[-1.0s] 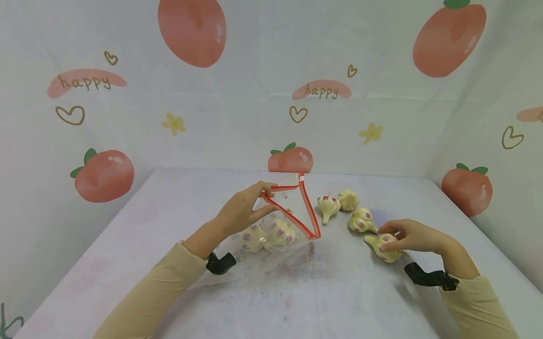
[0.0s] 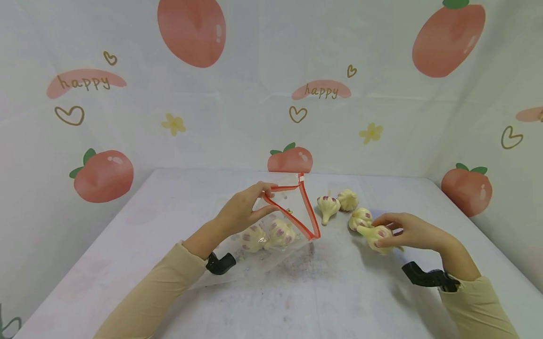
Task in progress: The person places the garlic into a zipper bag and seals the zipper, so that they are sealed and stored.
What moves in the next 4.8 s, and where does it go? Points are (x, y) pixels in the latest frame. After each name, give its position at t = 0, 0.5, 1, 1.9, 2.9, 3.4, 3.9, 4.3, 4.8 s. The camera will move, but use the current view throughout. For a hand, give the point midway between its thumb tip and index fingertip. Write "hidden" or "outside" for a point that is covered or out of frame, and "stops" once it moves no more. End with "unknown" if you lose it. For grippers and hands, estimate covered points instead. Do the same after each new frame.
garlic bulb: (378, 238) (372, 232) (366, 226) (354, 222) (340, 219) (334, 219) (325, 217) (319, 213) (316, 210)
left hand: (270, 205) (270, 206) (270, 206) (270, 206) (272, 204) (272, 204) (270, 200) (269, 198) (268, 194)
right hand: (375, 237) (369, 231) (362, 226) (350, 222) (338, 221) (331, 220) (323, 219) (317, 217) (314, 214)

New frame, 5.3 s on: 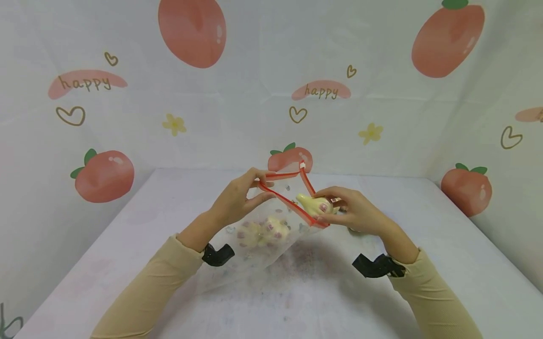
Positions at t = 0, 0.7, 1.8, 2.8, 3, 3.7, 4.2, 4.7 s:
garlic bulb: (317, 207) (292, 223) (283, 216) (284, 226) stops
left hand: (267, 192) (265, 191) (252, 181) (261, 191) stops
right hand: (315, 211) (314, 210) (335, 207) (353, 209) (356, 210) (359, 217) stops

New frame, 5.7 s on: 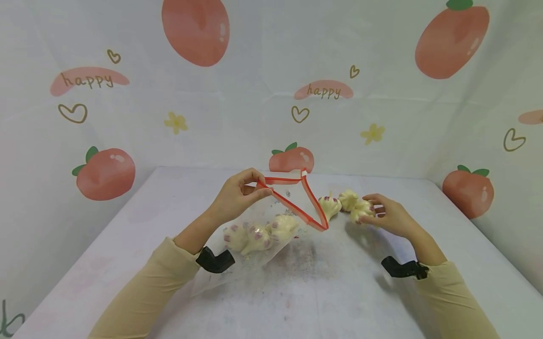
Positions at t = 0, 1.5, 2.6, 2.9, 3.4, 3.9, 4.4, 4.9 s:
garlic bulb: (362, 212) (358, 201) (350, 198) (347, 198) (341, 199) (334, 200) (328, 202) (323, 203)
right hand: (361, 210) (357, 199) (349, 197) (346, 196) (340, 198) (336, 199) (329, 201) (324, 203)

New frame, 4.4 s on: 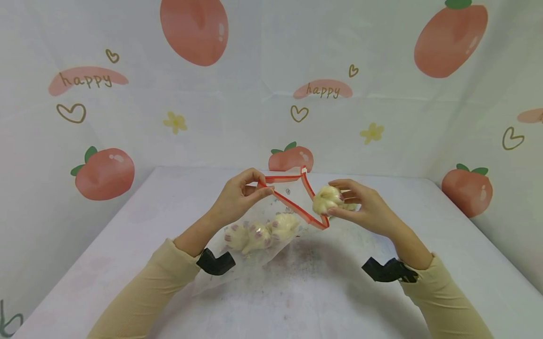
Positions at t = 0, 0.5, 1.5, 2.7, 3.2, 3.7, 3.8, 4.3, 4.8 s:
garlic bulb: (285, 226) (285, 226) (285, 226) (285, 226) (285, 226) (274, 228) (273, 229) stops
garlic bulb: (327, 201) (322, 202) (316, 204) (310, 205) (309, 206) (295, 212) stops
right hand: (329, 200) (324, 202) (314, 205) (309, 207) (307, 209) (308, 210) (307, 210) (317, 202) (332, 198)

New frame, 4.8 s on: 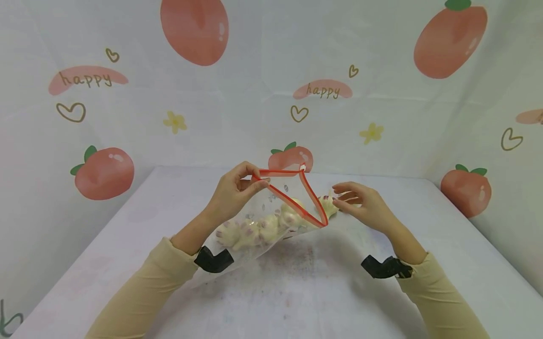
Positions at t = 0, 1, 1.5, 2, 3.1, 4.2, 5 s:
right hand: (332, 198) (353, 193) (353, 195) (350, 196) (346, 195) (349, 194) (357, 190)

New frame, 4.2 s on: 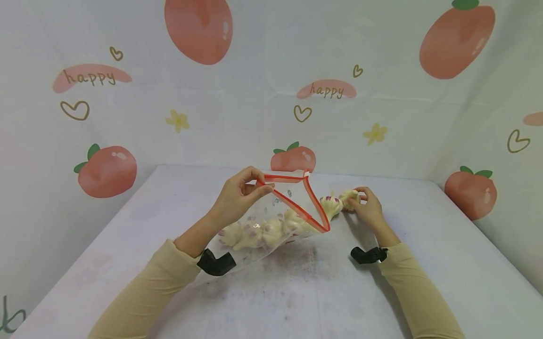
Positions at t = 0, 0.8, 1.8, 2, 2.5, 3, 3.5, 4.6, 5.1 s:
garlic bulb: (350, 200) (356, 197) (357, 189) (356, 188) (350, 186) (344, 186) (336, 188) (314, 197) (305, 197)
right hand: (352, 195) (360, 191) (362, 183) (361, 182) (355, 181) (350, 181) (342, 184) (318, 195) (310, 196)

